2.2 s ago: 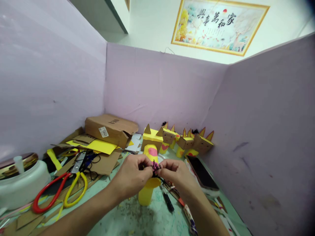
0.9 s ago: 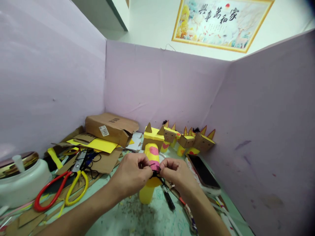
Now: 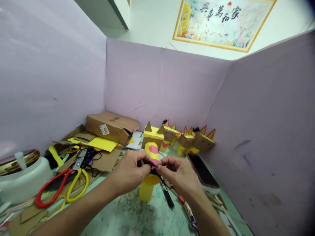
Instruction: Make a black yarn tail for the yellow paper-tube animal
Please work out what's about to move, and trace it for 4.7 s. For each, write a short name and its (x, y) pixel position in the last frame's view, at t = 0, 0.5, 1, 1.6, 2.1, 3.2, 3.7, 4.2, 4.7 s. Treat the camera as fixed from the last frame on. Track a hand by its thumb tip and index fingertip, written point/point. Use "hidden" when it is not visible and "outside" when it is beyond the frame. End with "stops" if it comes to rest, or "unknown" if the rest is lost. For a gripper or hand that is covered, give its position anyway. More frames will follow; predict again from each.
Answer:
left hand: (149, 166)/(155, 169) (152, 165)/(155, 169) (152, 165)/(153, 169) (150, 166)/(153, 169) (153, 167)/(154, 171) (152, 170)/(153, 171) (156, 170)/(153, 153) (152, 168)/(156, 170) (153, 167)/(155, 170)

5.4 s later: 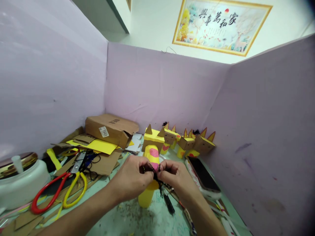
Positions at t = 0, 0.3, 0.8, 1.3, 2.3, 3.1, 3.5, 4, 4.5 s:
left hand: (151, 173)/(153, 178) (150, 172)/(151, 176) (150, 171)/(150, 175) (154, 175)/(153, 170) (145, 172)/(142, 177) (155, 175)/(154, 175) (156, 177)/(154, 176) (150, 176)/(149, 175) (155, 175)/(154, 175)
right hand: (159, 175)/(159, 175) (157, 176)/(156, 173) (157, 175)/(153, 172) (155, 172)/(155, 171) (159, 171)/(160, 170) (156, 169)/(157, 169) (157, 170)/(157, 170) stops

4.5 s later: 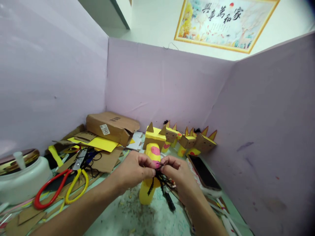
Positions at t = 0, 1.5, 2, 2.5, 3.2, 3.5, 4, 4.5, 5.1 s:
black yarn tail: (158, 174) (160, 176) (157, 178) (159, 186) (155, 184) (156, 184) (154, 185) (156, 187) (157, 185)
left hand: (156, 174)/(155, 174) (144, 204)/(145, 213) (141, 171)/(148, 172) (151, 183)/(164, 185) outside (145, 181)/(159, 168) (154, 178)/(161, 177) (150, 180)/(161, 175) (146, 182)/(160, 176)
right hand: (160, 169)/(158, 170) (162, 169)/(162, 169) outside (158, 184)/(156, 166) (161, 181)/(151, 169) (163, 185)/(154, 172) outside (163, 189)/(156, 181) (174, 182)/(171, 170)

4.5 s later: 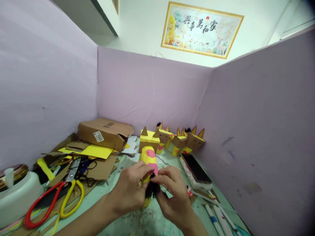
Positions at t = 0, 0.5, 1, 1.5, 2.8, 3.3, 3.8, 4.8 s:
yellow paper-tube animal: (149, 159) (147, 158) (145, 159) (146, 160) (146, 158) (141, 157) (142, 150) (145, 153)
black yarn tail: (153, 186) (154, 185) (155, 187) (157, 189) (144, 182) (144, 182) (144, 182) (117, 153)
left hand: (147, 181)/(156, 175) (143, 183)/(156, 176) (152, 194)/(160, 199) unknown
right hand: (159, 187)/(152, 181) (168, 180)/(165, 168) (154, 180)/(147, 174) (155, 184)/(147, 176) (155, 154)/(154, 152) (146, 154)/(145, 151) (152, 154)/(154, 151) (153, 160)/(156, 156)

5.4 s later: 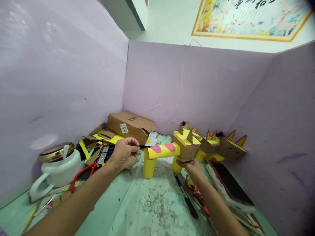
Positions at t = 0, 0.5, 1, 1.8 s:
left hand: (141, 148)/(138, 145) (147, 166)/(147, 153) (149, 151)/(149, 147) (148, 175)/(151, 178)

